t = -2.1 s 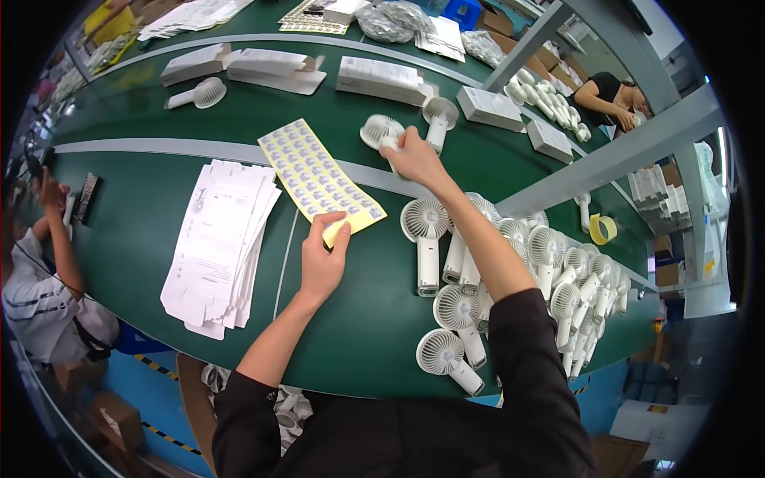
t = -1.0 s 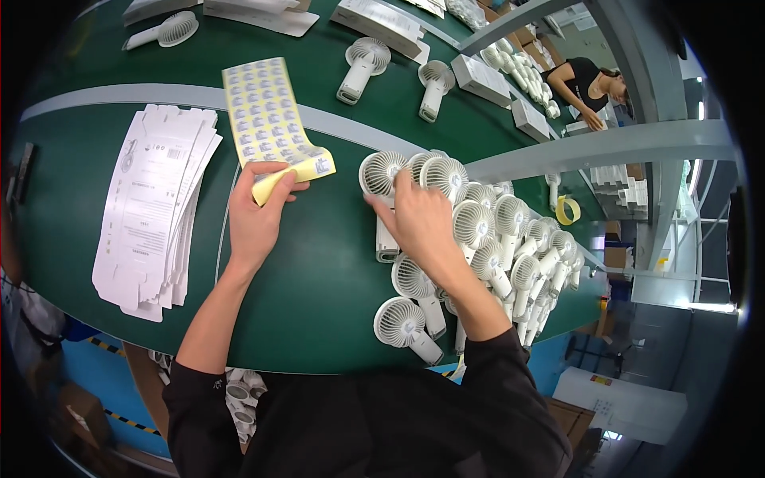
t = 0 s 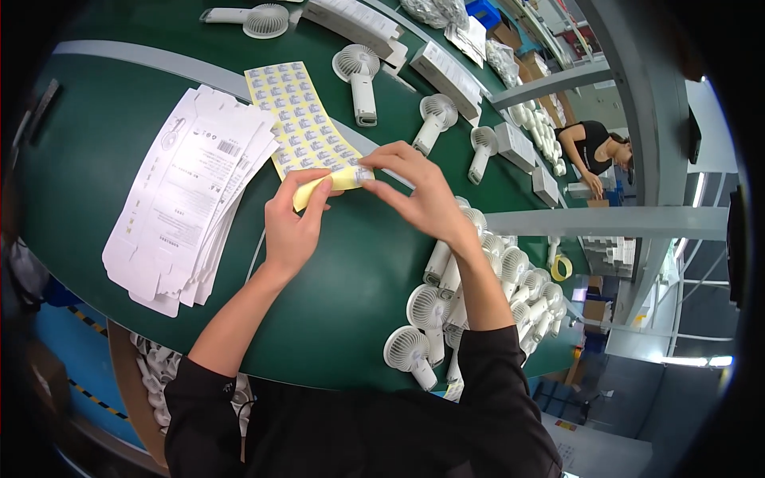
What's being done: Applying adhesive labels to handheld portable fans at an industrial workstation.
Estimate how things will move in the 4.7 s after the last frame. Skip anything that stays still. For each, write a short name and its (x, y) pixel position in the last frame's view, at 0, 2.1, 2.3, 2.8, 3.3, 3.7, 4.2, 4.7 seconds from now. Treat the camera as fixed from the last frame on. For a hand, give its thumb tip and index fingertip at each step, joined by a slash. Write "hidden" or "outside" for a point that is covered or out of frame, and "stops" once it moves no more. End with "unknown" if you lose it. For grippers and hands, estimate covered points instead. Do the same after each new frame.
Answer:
yellow sticker sheet: (301, 129) (298, 127) (313, 146) (326, 162) (328, 166) (329, 168) (324, 159) (328, 140)
white handheld fan: (252, 19) (351, 271) (343, 284) (351, 279) (353, 278) (351, 278) (353, 278) (385, 270)
left hand: (327, 183)/(328, 172) (329, 181)/(319, 160) (343, 217)/(335, 179) stops
right hand: (369, 184)/(368, 164) (355, 294)/(330, 284) (358, 313)/(330, 300) unknown

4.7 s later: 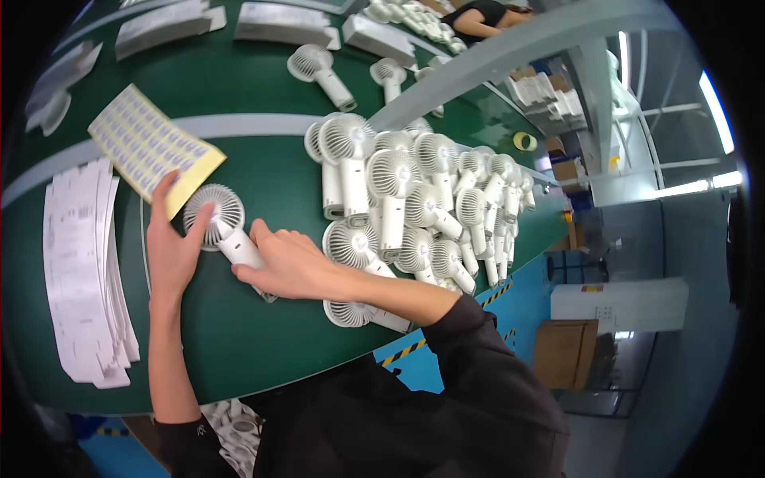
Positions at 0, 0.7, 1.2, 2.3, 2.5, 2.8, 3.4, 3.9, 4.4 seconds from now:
yellow sticker sheet: (153, 146) (156, 144) (186, 146) (188, 151) (180, 151) (178, 150) (181, 157) (167, 168) (146, 154)
white handheld fan: (231, 237) (269, 41) stops
white handheld fan: (349, 161) (349, 161) (349, 161) (349, 161) (347, 158) (270, 112) (243, 67) stops
white handheld fan: (50, 114) (50, 114) (50, 114) (50, 114) (50, 114) (50, 114) (77, 86) (101, 62) (218, 280)
left hand: (203, 205)/(176, 173) (184, 196)/(180, 173) (205, 206)/(200, 176) (212, 211)/(205, 186) (211, 205)/(205, 180) (211, 203)/(203, 179) (214, 207)/(207, 185) (175, 203)/(182, 199) (182, 197)/(167, 172)
right hand: (238, 267)/(264, 243) (214, 166)/(212, 146) (233, 183)/(227, 151) (304, 155)/(318, 97) (337, 156)/(361, 91) (260, 109)/(280, 48) (113, 99)/(134, 48) (174, 83)/(194, 19) (264, 243)/(188, 213)

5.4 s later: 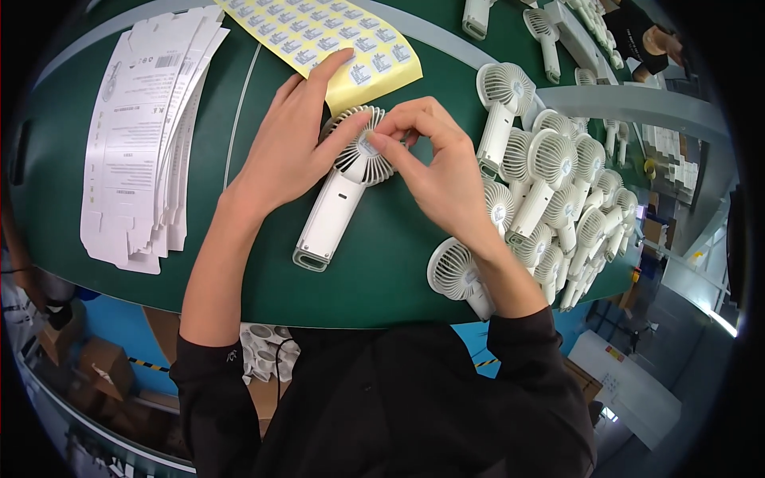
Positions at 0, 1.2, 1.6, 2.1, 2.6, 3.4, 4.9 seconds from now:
yellow sticker sheet: (325, 38) (340, 50) (340, 49) (340, 50) (322, 33) (289, 12) (409, 39)
white handheld fan: (349, 177) (343, 177) (340, 176) (341, 176) (360, 181) (420, 158) (354, 112)
left hand: (358, 118)/(350, 56) (361, 111)/(353, 59) (358, 108)/(352, 59) (358, 110)/(353, 60) (350, 106)/(354, 62) (319, 62)/(309, 30) (351, 118)/(360, 77)
right hand: (377, 141)/(382, 133) (376, 142)/(382, 134) (377, 141)/(381, 134) (374, 142)/(383, 133) (367, 118)/(372, 100) (386, 154)/(377, 158) (321, 156)/(338, 119)

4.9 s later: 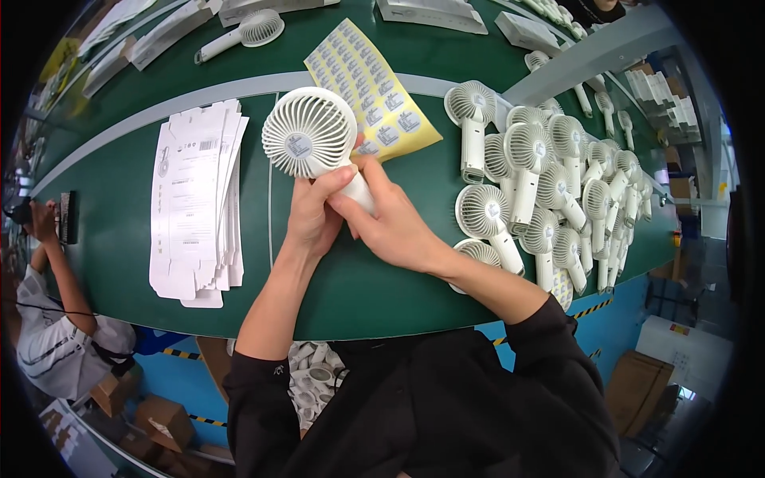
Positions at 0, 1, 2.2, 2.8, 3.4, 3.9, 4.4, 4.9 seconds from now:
yellow sticker sheet: (371, 96) (304, 102) (369, 132) (311, 114) (292, 112) (297, 105) (299, 101) (311, 115)
white handheld fan: (327, 158) (401, 83) (453, 43) stops
white handheld fan: (246, 35) (246, 35) (354, 24) (420, 101) (392, 140) (373, 193) (365, 202) (369, 195)
left hand: (345, 165)/(349, 134) (278, 135)/(300, 133) (353, 175)/(374, 170) (312, 143)/(325, 126) (310, 139)/(316, 122) (314, 147)/(297, 111) (328, 153)/(319, 126) (352, 164)/(326, 119)
right hand: (331, 196)/(339, 168) (400, 106)/(399, 107) (349, 37)/(357, 43) (404, 120)/(393, 123) (376, 171)/(377, 161) (372, 215)/(403, 202) (331, 146)/(324, 133) (375, 167)/(380, 159)

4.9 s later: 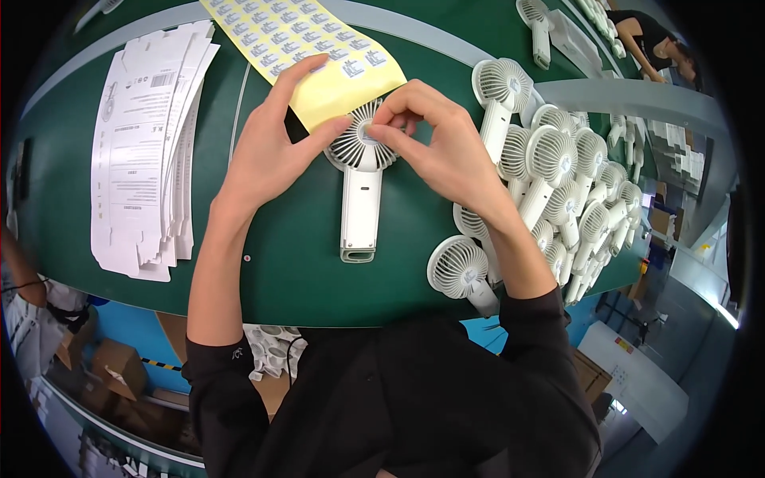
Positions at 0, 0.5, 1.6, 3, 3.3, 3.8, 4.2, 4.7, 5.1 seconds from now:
yellow sticker sheet: (305, 50) (306, 52) (292, 30) (316, 35) (313, 28) (313, 28) (304, 26) outside outside
white handheld fan: (362, 171) (362, 171) outside outside stops
white handheld fan: hidden hidden hidden outside outside (622, 143) (627, 177) (616, 185) (508, 274)
left hand: (346, 124)/(324, 59) (346, 124)/(325, 60) (323, 96)/(308, 58) (329, 95)/(328, 65) (325, 95)/(326, 65) (318, 93)/(318, 64) (317, 93)/(315, 64) (312, 97)/(303, 75) (324, 93)/(322, 63)
right hand: (375, 133)/(383, 124) (373, 133)/(381, 124) outside outside (428, 11)/(392, 27) (473, 118)/(426, 83) (485, 157)/(431, 99) (451, 172)/(489, 121) (416, 239)/(450, 195)

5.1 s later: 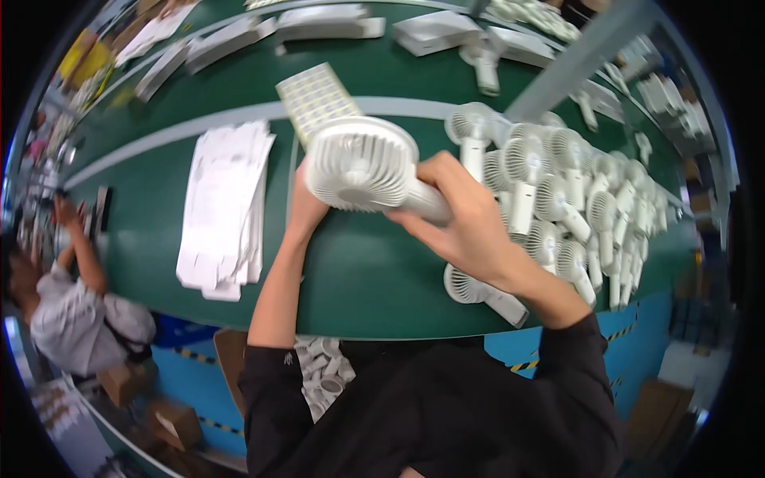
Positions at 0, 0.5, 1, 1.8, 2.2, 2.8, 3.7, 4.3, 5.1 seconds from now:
yellow sticker sheet: (318, 102) (351, 138) (333, 125) (327, 121) (329, 120) (344, 127) (329, 129) (337, 136) (335, 136)
white handheld fan: (382, 177) (318, 353) hidden hidden hidden hidden hidden hidden hidden
white handheld fan: (472, 136) (472, 136) (472, 136) (417, 88) (444, 68) stops
white handheld fan: (486, 237) (486, 237) (486, 237) (486, 237) (486, 237) (493, 231) (418, 124) (396, 63) (396, 63)
white handheld fan: (482, 290) (482, 290) (482, 290) (482, 290) (482, 290) (482, 290) (482, 290) (482, 290) (441, 212)
left hand: (345, 163)/(341, 144) (334, 142)/(335, 130) (334, 154)/(336, 137) (336, 163)/(333, 142) (336, 166)/(334, 145) (347, 171)/(350, 158) (349, 162)/(346, 146) (360, 174)/(360, 158) (348, 170)/(348, 155)
right hand: (396, 225)/(407, 190) (318, 384)/(319, 368) (435, 229)/(444, 219) (417, 107)/(440, 93) (460, 104)/(464, 94) (484, 245)/(507, 243) (432, 129)/(440, 129) (451, 212)/(459, 199) (440, 240)/(451, 233)

